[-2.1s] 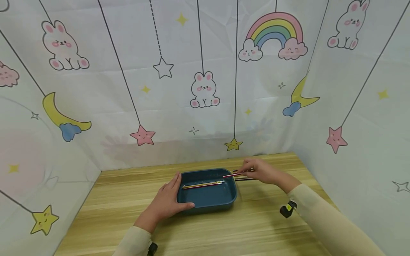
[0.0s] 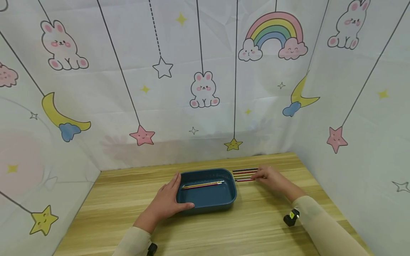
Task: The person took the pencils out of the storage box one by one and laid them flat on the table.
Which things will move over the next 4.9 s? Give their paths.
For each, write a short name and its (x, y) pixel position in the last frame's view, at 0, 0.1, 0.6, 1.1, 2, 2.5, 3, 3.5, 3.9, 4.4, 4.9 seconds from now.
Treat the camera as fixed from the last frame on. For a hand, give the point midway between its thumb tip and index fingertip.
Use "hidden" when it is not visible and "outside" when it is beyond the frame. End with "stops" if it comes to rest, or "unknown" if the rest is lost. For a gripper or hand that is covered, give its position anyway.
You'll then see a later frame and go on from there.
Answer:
right hand: (248, 179) (247, 179) (247, 180) (247, 180) (247, 180) (247, 180) (247, 180) (240, 175) (226, 175) (209, 180) (201, 182)

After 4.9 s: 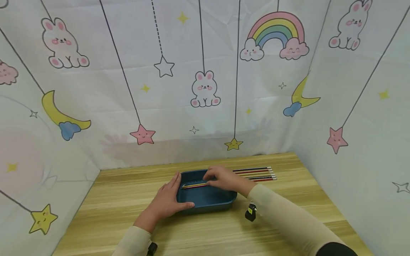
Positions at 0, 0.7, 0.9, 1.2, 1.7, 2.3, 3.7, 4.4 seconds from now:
right hand: (201, 182) (199, 185) stops

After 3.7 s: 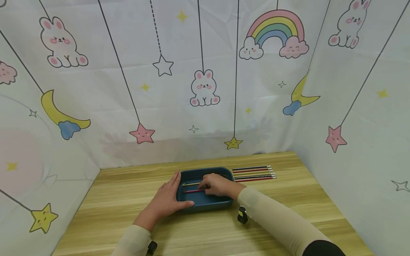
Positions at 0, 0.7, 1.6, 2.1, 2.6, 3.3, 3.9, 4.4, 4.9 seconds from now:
red striped pencil: (204, 191) (203, 188) (208, 181) (219, 178) (231, 176) (246, 175) (254, 174) (256, 176) (256, 180)
right hand: (198, 189) (197, 187) (206, 180) (216, 178) (228, 177) (243, 174) (250, 174) (252, 176) (251, 179)

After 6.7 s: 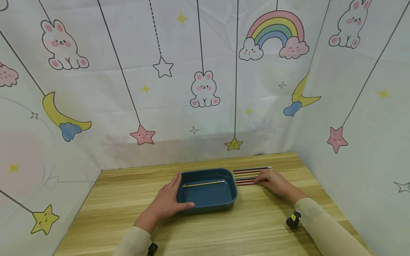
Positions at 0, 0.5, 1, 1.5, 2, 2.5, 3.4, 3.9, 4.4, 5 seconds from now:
right hand: (251, 182) (251, 182) (250, 181) (241, 174) (222, 173) (208, 179) (203, 182) (202, 183) (202, 186) (201, 187)

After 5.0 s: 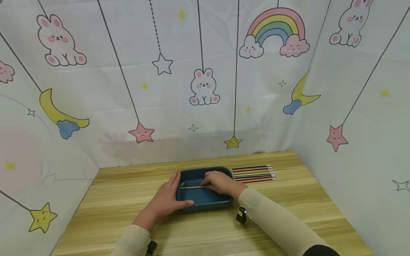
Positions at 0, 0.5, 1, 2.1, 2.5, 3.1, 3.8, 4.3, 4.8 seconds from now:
yellow striped pencil: (201, 187) (200, 188) (201, 187) (213, 178) (221, 176) (233, 175) (247, 174) (256, 174) (258, 175)
right hand: (200, 186) (199, 187) (199, 187) (214, 177) (223, 175) (235, 174) (248, 174) (255, 173) (258, 175)

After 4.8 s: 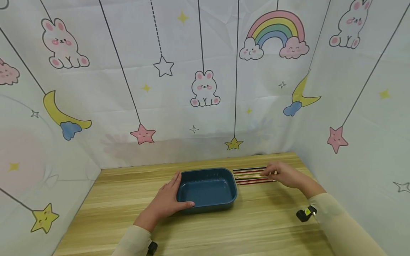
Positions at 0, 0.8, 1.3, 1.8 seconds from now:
yellow striped pencil: (259, 176) (259, 181) (259, 184) (259, 186)

